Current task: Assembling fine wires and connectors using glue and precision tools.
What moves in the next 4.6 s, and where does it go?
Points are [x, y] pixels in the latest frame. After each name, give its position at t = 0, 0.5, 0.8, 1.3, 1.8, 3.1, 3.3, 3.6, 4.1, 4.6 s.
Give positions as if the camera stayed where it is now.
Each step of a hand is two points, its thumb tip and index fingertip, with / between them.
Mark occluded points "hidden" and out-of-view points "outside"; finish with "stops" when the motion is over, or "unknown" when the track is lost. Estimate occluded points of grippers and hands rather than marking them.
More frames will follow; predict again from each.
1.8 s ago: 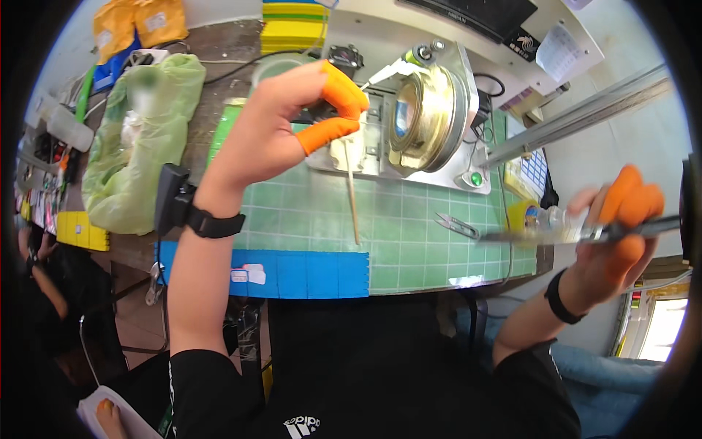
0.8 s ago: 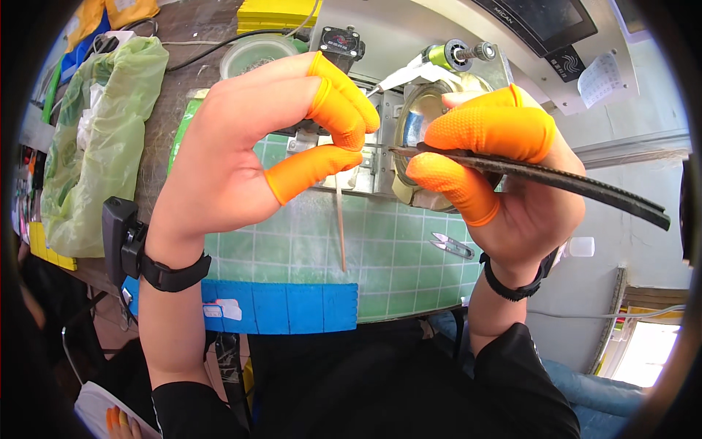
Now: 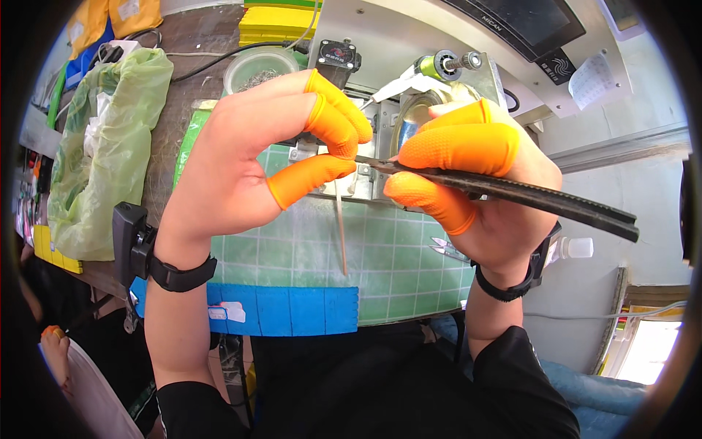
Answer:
black metal tweezers: [505, 189] [633, 233] [421, 278] [434, 271] stops
thin fine wire: [358, 159] hidden hidden hidden hidden [203, 422] [219, 420] [257, 413] [367, 412] [382, 387]
left hand: [342, 171]/[340, 152] [349, 170]/[342, 156] [332, 162]/[326, 147] [379, 183]/[365, 173] [429, 163]/[428, 157] unknown
right hand: [377, 201]/[409, 147] [545, 239]/[578, 186] [442, 284]/[448, 272] [517, 201]/[537, 191] [526, 168]/[534, 169] [485, 329]/[473, 314] [574, 352]/[565, 338] [560, 303]/[560, 291] [366, 424]/[371, 404] [379, 391]/[387, 379]

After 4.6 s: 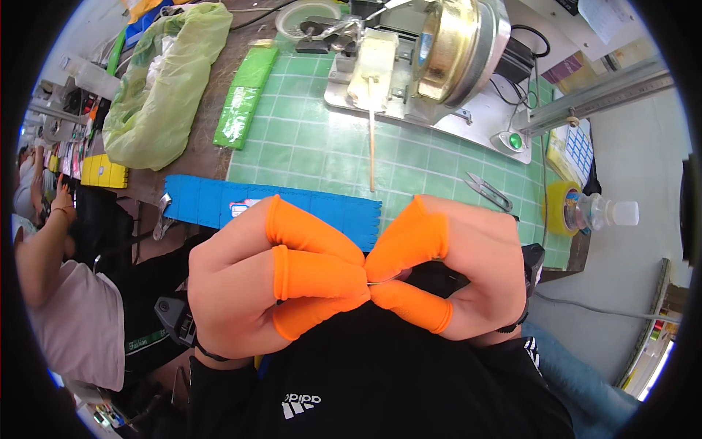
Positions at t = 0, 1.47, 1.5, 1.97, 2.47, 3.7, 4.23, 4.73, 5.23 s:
thin fine wire: [371, 284] [373, 259] [373, 258] [369, 244] [342, 228] hidden hidden hidden hidden
left hand: [368, 302]/[345, 282] [358, 273]/[348, 257] [357, 271]/[348, 256] [357, 264]/[348, 238] [337, 243]/[330, 211] [198, 247]/[191, 235] [194, 230]/[183, 222] [197, 231]/[190, 221] [154, 256]/[128, 247]
right hand: [369, 296]/[378, 272] [368, 271]/[383, 252] [370, 270]/[385, 251] [370, 250]/[389, 233] [353, 238]/[359, 235] [313, 259]/[289, 210] [319, 246]/[289, 197] [318, 247]/[294, 196] [321, 247]/[299, 198]

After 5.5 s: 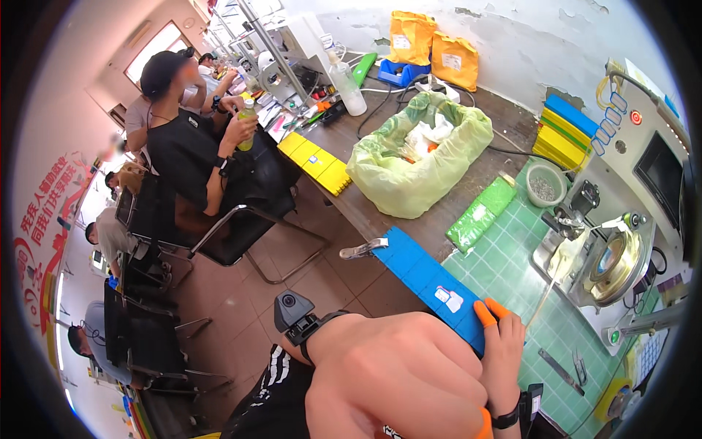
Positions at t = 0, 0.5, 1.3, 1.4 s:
left hand: outside outside [309, 269]/[307, 267] [312, 268]/[305, 265]

